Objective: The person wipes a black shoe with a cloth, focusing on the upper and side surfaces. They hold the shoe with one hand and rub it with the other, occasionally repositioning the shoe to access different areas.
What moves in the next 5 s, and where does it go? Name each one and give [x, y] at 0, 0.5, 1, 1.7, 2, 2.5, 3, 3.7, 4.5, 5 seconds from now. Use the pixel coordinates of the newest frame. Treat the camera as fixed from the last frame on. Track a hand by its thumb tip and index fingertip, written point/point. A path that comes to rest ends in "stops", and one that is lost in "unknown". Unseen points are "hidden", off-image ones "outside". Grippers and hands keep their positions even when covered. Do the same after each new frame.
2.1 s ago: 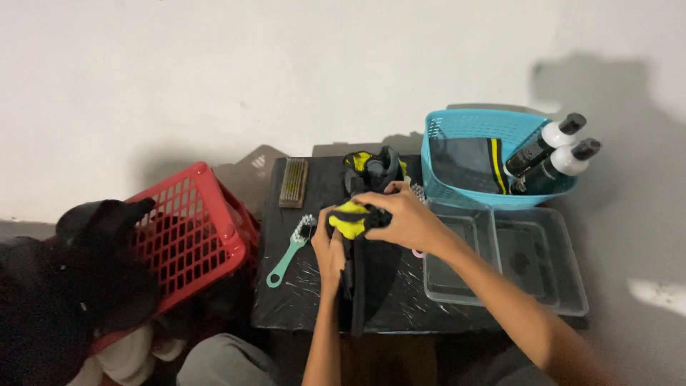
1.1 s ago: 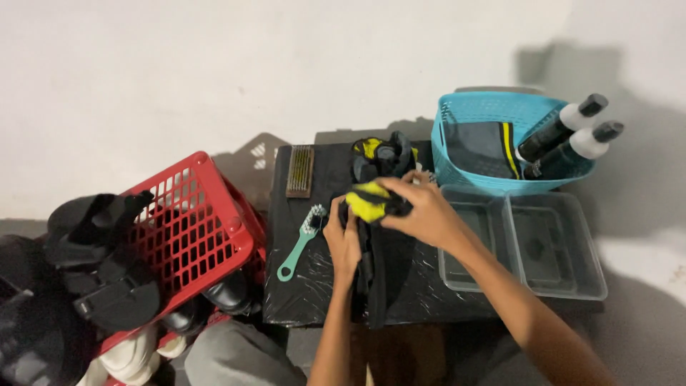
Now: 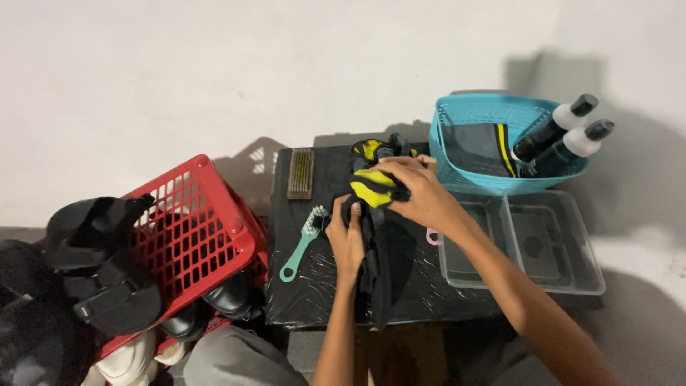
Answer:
yellow and grey cloth: [376, 189] [387, 200] [381, 199] [380, 195] [369, 190] [372, 187] [378, 188] [381, 189] [385, 188] [384, 197]
right hand: [381, 201]/[373, 167] [382, 218]/[381, 186] [397, 214]/[375, 181] [400, 231]/[366, 185] [374, 214]/[351, 185] [375, 215]/[348, 190] [386, 179]/[380, 176] [402, 163]/[385, 141] [378, 209]/[361, 176] [382, 227]/[368, 172]

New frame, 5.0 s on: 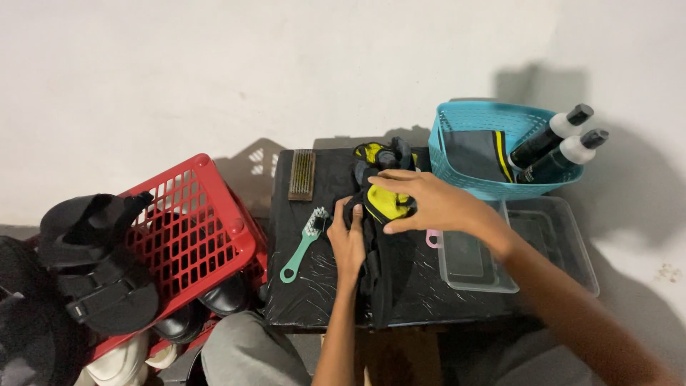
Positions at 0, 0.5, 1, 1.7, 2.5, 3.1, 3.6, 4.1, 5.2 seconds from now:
yellow and grey cloth: [388, 200] [382, 185] [376, 187] [380, 182] [377, 188] [386, 198] [382, 195] [387, 214] [386, 171]
right hand: [385, 231]/[372, 175] [378, 209]/[377, 160] [378, 211]/[370, 168] [384, 201]/[376, 169] [385, 209]/[373, 175] [391, 219]/[382, 185] [388, 210]/[384, 186] [394, 228]/[385, 204] [381, 185]/[400, 175]

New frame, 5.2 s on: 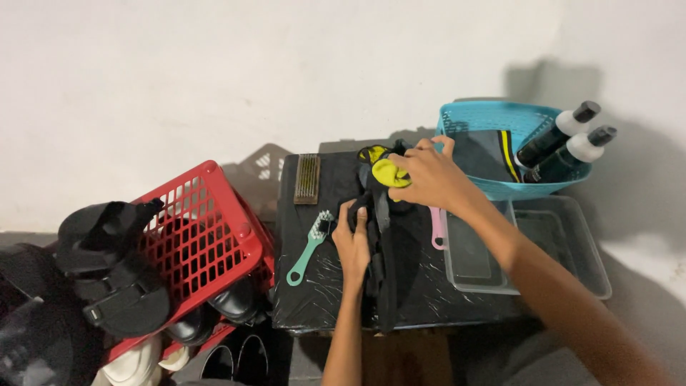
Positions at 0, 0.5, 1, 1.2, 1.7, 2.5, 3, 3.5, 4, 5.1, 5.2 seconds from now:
yellow and grey cloth: [390, 173] [392, 192] [382, 155] [373, 148] [375, 191] [437, 127] [375, 178] [398, 210] [383, 189] [372, 185] [372, 189]
right hand: [386, 187]/[405, 177] [400, 208]/[394, 188] [377, 177]/[381, 140] [366, 167]/[375, 128] [380, 209]/[378, 172] [434, 138]/[450, 114] [372, 193]/[369, 153] [405, 236]/[396, 195] [387, 211]/[379, 170] [375, 200]/[364, 167] [376, 205]/[364, 172]

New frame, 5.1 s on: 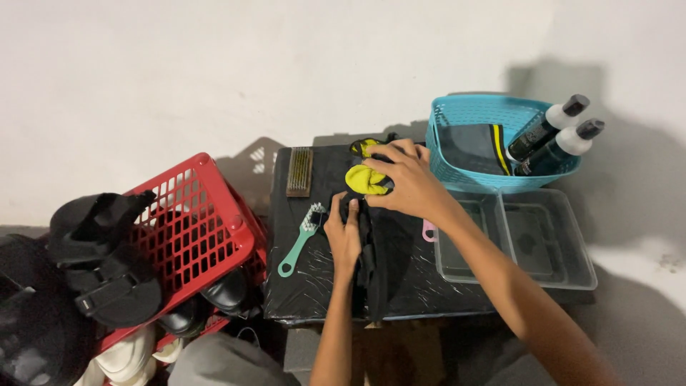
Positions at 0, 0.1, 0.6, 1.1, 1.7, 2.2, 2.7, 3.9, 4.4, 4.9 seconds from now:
yellow and grey cloth: [367, 180] [367, 184] [372, 196] [376, 200] [372, 173] [375, 171] [382, 160] [373, 178] [360, 156] [355, 168]
right hand: [370, 195]/[359, 162] [371, 200]/[359, 167] [381, 212]/[365, 180] [384, 218]/[369, 184] [364, 190]/[371, 159] [365, 188]/[382, 161] [372, 177]/[391, 155] [365, 195]/[402, 182] [369, 170]/[369, 145] [364, 185]/[369, 162]

